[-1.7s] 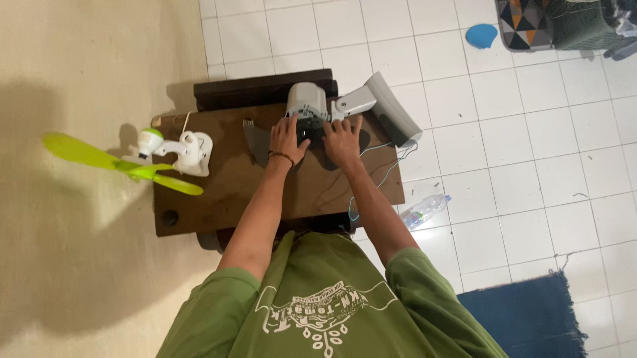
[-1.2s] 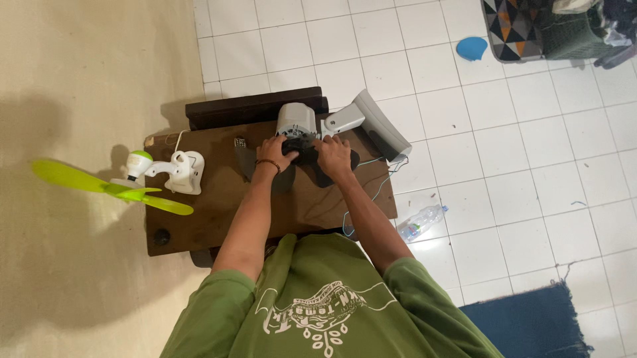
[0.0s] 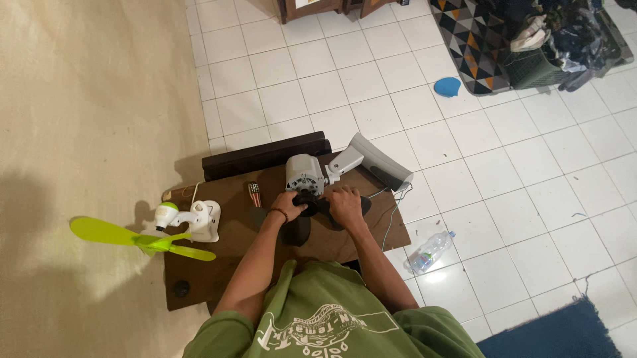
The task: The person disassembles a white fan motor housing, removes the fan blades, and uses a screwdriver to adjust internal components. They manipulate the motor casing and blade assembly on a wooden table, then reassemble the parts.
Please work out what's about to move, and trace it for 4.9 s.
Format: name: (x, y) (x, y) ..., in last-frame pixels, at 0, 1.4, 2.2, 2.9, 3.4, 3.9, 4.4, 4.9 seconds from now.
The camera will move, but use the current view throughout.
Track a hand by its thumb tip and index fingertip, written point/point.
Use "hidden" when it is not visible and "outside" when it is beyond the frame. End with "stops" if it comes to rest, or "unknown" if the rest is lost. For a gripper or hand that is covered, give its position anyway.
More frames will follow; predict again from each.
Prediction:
black fan blade: (310, 205) (258, 170) (274, 158) (265, 182) (275, 184) (247, 179) (231, 161) (225, 166)
left hand: (306, 205)/(301, 200) (260, 166)/(260, 162) (262, 154)/(278, 150) (233, 175)/(263, 164) (216, 161)/(267, 154) (210, 151)/(247, 143) (204, 192)/(207, 191) (201, 188)/(206, 195)
right hand: (332, 200)/(325, 197) (308, 173)/(305, 163) (290, 168)/(286, 168) (294, 182)/(292, 173) (303, 200)/(299, 187) (287, 188)/(280, 174) (260, 177)/(259, 171) (249, 181)/(257, 182)

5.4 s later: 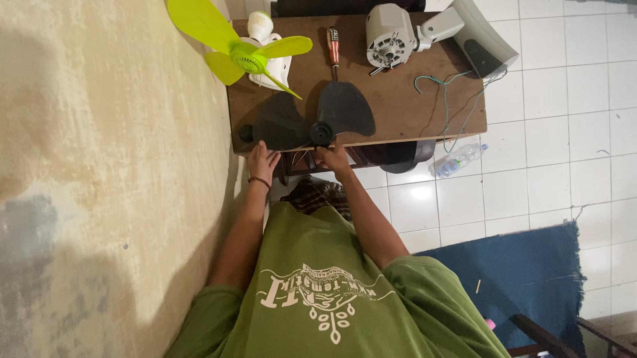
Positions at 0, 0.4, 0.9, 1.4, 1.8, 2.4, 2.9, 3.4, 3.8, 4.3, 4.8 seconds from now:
black fan blade: (317, 119) (364, 219) stops
left hand: (261, 141)/(262, 143) (293, 185)/(304, 186) (366, 240)/(370, 243) (415, 243)/(413, 247) (471, 237)/(467, 239) (504, 204)/(500, 207) (507, 190)/(500, 192) (508, 183)/(500, 186) (525, 185)/(515, 184) (522, 164)/(513, 166) (533, 122)/(520, 120)
right hand: (320, 149)/(333, 137) (350, 190)/(360, 172) (416, 268)/(425, 254) (452, 279)/(452, 268) (484, 269)/(480, 263) (508, 247)/(503, 244) (523, 232)/(519, 228) (550, 220)/(547, 216) (562, 224)/(558, 222) (567, 195)/(563, 191) (570, 130)/(564, 117)

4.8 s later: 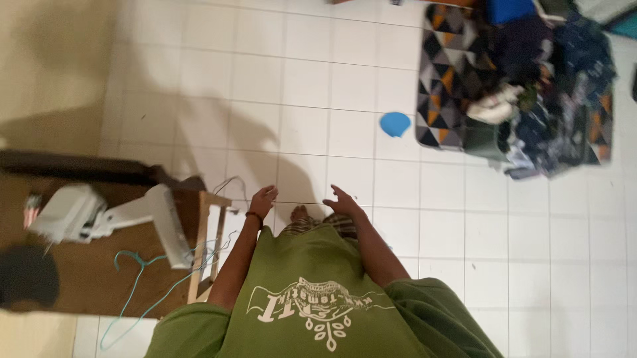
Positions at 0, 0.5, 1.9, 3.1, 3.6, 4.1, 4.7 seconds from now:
white fan motor with stand: (117, 217) (117, 217) (117, 217) (117, 217) (117, 217) (250, 162) (252, 165)
left hand: (277, 187)/(276, 184) (287, 193)/(271, 193) (249, 175)/(247, 176) (205, 124)/(207, 127) (206, 156)/(202, 153) (206, 174)/(210, 179) (218, 172)/(220, 176)
right hand: (322, 203)/(331, 188) (319, 166)/(317, 149) (245, 90)/(239, 89) (18, 133)/outside (29, 157)/(25, 157) (194, 153)/(196, 159) (211, 156)/(214, 164)

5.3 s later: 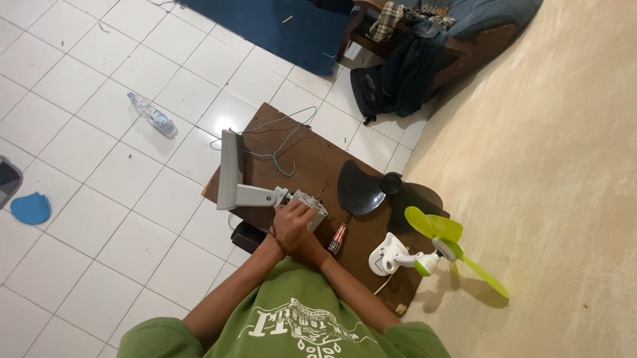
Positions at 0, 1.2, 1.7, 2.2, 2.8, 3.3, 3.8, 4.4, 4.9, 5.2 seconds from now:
white fan motor with stand: (267, 197) (268, 204) (268, 204) (268, 204) (264, 199) (268, 202) (278, 204) (277, 208) (273, 212) (279, 208)
red-handled screwdriver: (338, 237) (338, 237) (338, 237) (349, 239) (336, 257) (337, 259) (340, 256) (338, 258) (336, 267) (331, 274)
left hand: (307, 221)/(314, 211) (339, 250)/(342, 247) (284, 231)/(286, 228) (279, 235)/(275, 232) (306, 219)/(316, 190) (302, 224)/(319, 190) (307, 217)/(329, 191) (286, 224)/(292, 191) (277, 228)/(282, 198) (281, 230)/(287, 205)
right hand: (276, 241)/(272, 229) (265, 260)/(262, 239) (319, 251)/(319, 242) (334, 250)/(343, 231) (339, 251)/(342, 241) (342, 253)/(344, 243) (344, 252)/(347, 240) (343, 252)/(346, 241) (344, 263)/(344, 251) (340, 270)/(341, 258)

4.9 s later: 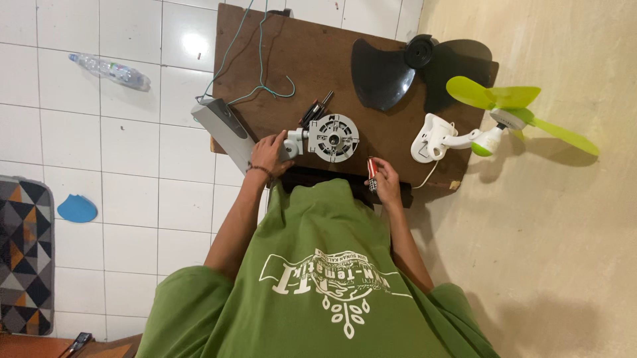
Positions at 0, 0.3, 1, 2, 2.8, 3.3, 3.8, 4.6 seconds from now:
white fan motor with stand: (284, 145) (287, 139) (295, 132) (297, 133) (280, 132) (285, 127) (283, 142) (265, 161)
red-handled screwdriver: (371, 172) (369, 182) (370, 174) (363, 167) (366, 186) (338, 213) (310, 249) (274, 202)
left hand: (292, 164)/(284, 130) (296, 165)/(293, 135) (290, 137)/(307, 127) (289, 129)/(302, 112) (275, 138)/(283, 115) (278, 143)/(286, 122) (280, 153)/(286, 144) (268, 154)/(274, 151)
right hand: (376, 172)/(372, 159) (373, 181)/(371, 168) (373, 173)/(376, 156) (358, 161)/(365, 145) (361, 189)/(372, 173) (331, 223)/(344, 208) (304, 255)/(318, 240) (269, 208)/(281, 192)

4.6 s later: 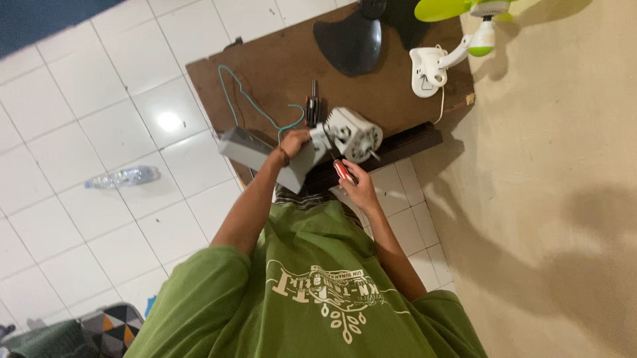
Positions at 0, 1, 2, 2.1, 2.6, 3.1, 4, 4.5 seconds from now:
white fan motor with stand: (311, 149) (295, 142) (304, 131) (306, 132) (308, 133) (309, 131) (312, 121) (313, 117)
red-handled screwdriver: (342, 170) (314, 157) (322, 133) (325, 131) (336, 142) (338, 141) (338, 124) (338, 114)
left hand: (313, 136)/(316, 132) (298, 137)/(298, 128) (302, 141)/(296, 124) (303, 145)/(296, 125) (307, 142)/(300, 122) (308, 140)/(300, 120) (323, 117)/(316, 118) (316, 109)/(308, 103)
right hand: (341, 178)/(343, 159) (314, 165)/(314, 148) (323, 139)/(324, 128) (325, 136)/(325, 126) (323, 121)/(323, 120) (328, 121)/(324, 120) (313, 116)/(310, 112) (308, 105)/(313, 97)

